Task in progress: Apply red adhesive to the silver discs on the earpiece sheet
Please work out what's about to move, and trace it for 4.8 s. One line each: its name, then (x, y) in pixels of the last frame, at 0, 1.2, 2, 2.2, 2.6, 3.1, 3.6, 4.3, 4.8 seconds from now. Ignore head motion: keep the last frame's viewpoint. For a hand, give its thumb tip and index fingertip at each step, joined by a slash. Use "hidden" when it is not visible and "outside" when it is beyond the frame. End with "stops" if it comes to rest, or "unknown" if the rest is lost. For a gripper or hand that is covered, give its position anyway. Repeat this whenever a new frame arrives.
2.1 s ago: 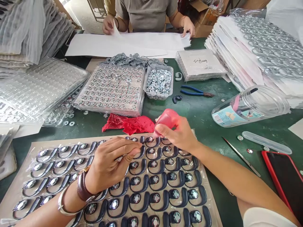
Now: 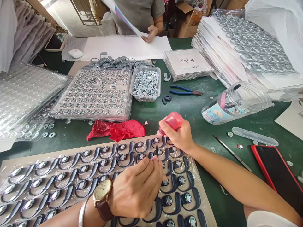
red adhesive squeeze bottle: (171, 122) (178, 124) (176, 138) (181, 136) (182, 132) (183, 132) (176, 138) (180, 134) (179, 134)
black tweezers: (157, 151) hidden (157, 163) (157, 162) (155, 163) (155, 163) (158, 167) stops
left hand: (163, 179)/(165, 169) (144, 157)/(151, 154) (154, 191)/(161, 180) (152, 189)/(158, 178) (151, 190)/(157, 179) (150, 185)/(157, 178) (163, 199)/(163, 187) (161, 197)/(163, 188) (159, 195)/(162, 187)
right hand: (160, 123)/(163, 132) (166, 125)/(168, 136) (163, 144)/(166, 148) (168, 139)/(169, 141) (173, 132)/(172, 133) (173, 131)/(172, 134) (163, 144)/(167, 149) (167, 137)/(168, 142) (165, 137)/(168, 146)

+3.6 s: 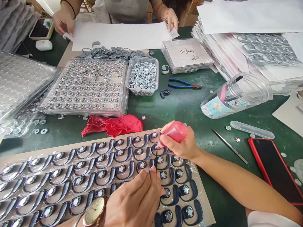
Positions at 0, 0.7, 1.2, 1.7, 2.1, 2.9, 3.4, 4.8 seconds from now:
red adhesive squeeze bottle: (174, 132) (179, 129) (177, 128) (177, 128) (177, 129) (176, 133) (181, 103) (179, 107)
black tweezers: (156, 161) (156, 160) (156, 160) (155, 160) (154, 159) (150, 152) (129, 184) (152, 150)
bright red rag: (124, 125) (124, 125) (124, 125) (124, 125) (124, 125) (124, 125) (124, 125) (162, 150)
left hand: (161, 192)/(161, 181) (159, 191)/(161, 182) (157, 189)/(160, 181) (155, 188)/(159, 179) (150, 191)/(158, 179) (143, 161)/(151, 160) (107, 207)/(126, 203) (154, 150)/(156, 142)
right hand: (160, 138)/(165, 144) (165, 131)/(165, 137) (163, 131)/(166, 140) (165, 129)/(168, 141) (165, 131)/(168, 142) (164, 137)/(166, 138) (150, 117)/(148, 128) (164, 151)/(166, 150)

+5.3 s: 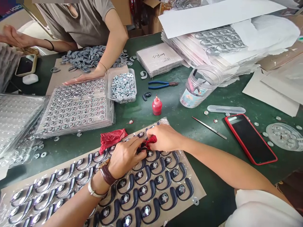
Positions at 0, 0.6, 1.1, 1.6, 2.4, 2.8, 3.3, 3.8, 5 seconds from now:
red adhesive squeeze bottle: (157, 107) (157, 107) (157, 100) (162, 120) (158, 136) (157, 140) (157, 137) stops
black tweezers: (141, 148) (142, 153) (122, 177) (127, 198) (148, 167) (151, 167) (150, 167) (149, 166) (133, 178)
bright red rag: (151, 141) (168, 123) (186, 122) stops
left hand: (143, 147)/(146, 140) (145, 150)/(148, 143) (126, 166)/(137, 147) (132, 201)/(141, 183) (150, 191)/(154, 178) (157, 196)/(159, 183) (154, 196)/(157, 181) (152, 195)/(157, 180) (136, 174)/(142, 169)
right hand: (151, 146)/(152, 143) (164, 125)/(170, 124) (155, 112)/(147, 109) (155, 119)/(157, 133) (148, 144)/(151, 144) (146, 151)/(149, 149) (145, 145)/(152, 147) (147, 141)/(152, 146) (148, 144)/(154, 148)

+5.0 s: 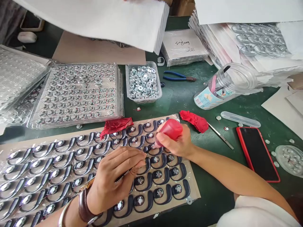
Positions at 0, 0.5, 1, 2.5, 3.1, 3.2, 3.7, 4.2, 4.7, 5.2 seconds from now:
red adhesive squeeze bottle: (170, 131) (172, 143) (171, 144) (172, 144) (182, 154) (181, 160) (176, 164) (178, 158) (179, 158) (177, 164)
black tweezers: (135, 166) (155, 173) (154, 173) (141, 183) (153, 190) (157, 194) (158, 193) (158, 193) (158, 192) (140, 212)
left hand: (138, 162)/(146, 159) (151, 200)/(157, 188) (149, 201)/(158, 187) (143, 181)/(154, 178) (150, 211)/(157, 202) (154, 220)/(160, 208) (156, 222)/(162, 209) (155, 222)/(162, 210) (156, 217)/(161, 207) (148, 198)/(158, 198)
right hand: (157, 135)/(162, 141) (159, 151)/(163, 152) (157, 149)/(161, 151) (159, 150)/(164, 156) (166, 162)/(170, 162) (166, 168)/(170, 167) (161, 174)/(165, 171) (163, 166)/(166, 164) (165, 164)/(169, 170) (162, 175)/(167, 172)

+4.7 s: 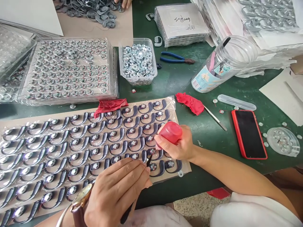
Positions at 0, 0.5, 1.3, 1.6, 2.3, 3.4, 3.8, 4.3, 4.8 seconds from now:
red adhesive squeeze bottle: (169, 133) (168, 138) (169, 156) (169, 155) (170, 151) (172, 152) (198, 151) (193, 155) (196, 150)
black tweezers: (148, 163) (129, 177) (151, 182) (151, 182) (150, 182) (123, 197) (170, 178) stops
left hand: (145, 182)/(151, 175) (138, 167)/(148, 166) (142, 214)/(151, 198) (143, 216)/(152, 198) (142, 212)/(152, 198) (136, 183)/(146, 186) (165, 210)/(173, 194) (173, 211)/(175, 198) (170, 211)/(176, 197)
right hand: (155, 138)/(160, 145) (152, 147)/(158, 147) (152, 169)/(158, 164) (152, 166)/(158, 163) (155, 160)/(159, 160) (158, 170)/(164, 163) (183, 159)/(185, 157) (177, 167)/(181, 163) (180, 157)/(185, 160)

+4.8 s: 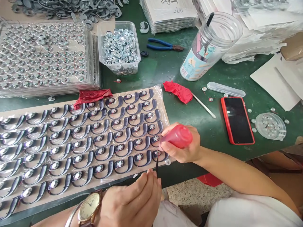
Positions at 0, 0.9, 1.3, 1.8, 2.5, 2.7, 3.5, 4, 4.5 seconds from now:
red adhesive squeeze bottle: (178, 137) (178, 136) (176, 141) (176, 119) (172, 121) (174, 117) (173, 116) (175, 117) (177, 121)
black tweezers: (157, 167) (155, 165) (127, 178) (152, 152) (152, 149) (152, 149) (151, 147) (151, 147) (135, 156)
left hand: (154, 199)/(160, 186) (147, 195)/(157, 179) (142, 165)/(152, 164) (149, 171)/(154, 162) (149, 169)/(155, 160) (149, 167)/(156, 160) (149, 168)/(155, 159) (147, 167)/(154, 160) (139, 152)/(149, 150)
right hand: (160, 145)/(166, 147) (161, 143)/(166, 146) (160, 151)/(168, 149) (160, 126)/(164, 128) (156, 127)/(161, 128) (158, 122)/(163, 124) (157, 120)/(161, 127) (160, 121)/(164, 129) (160, 127)/(165, 128)

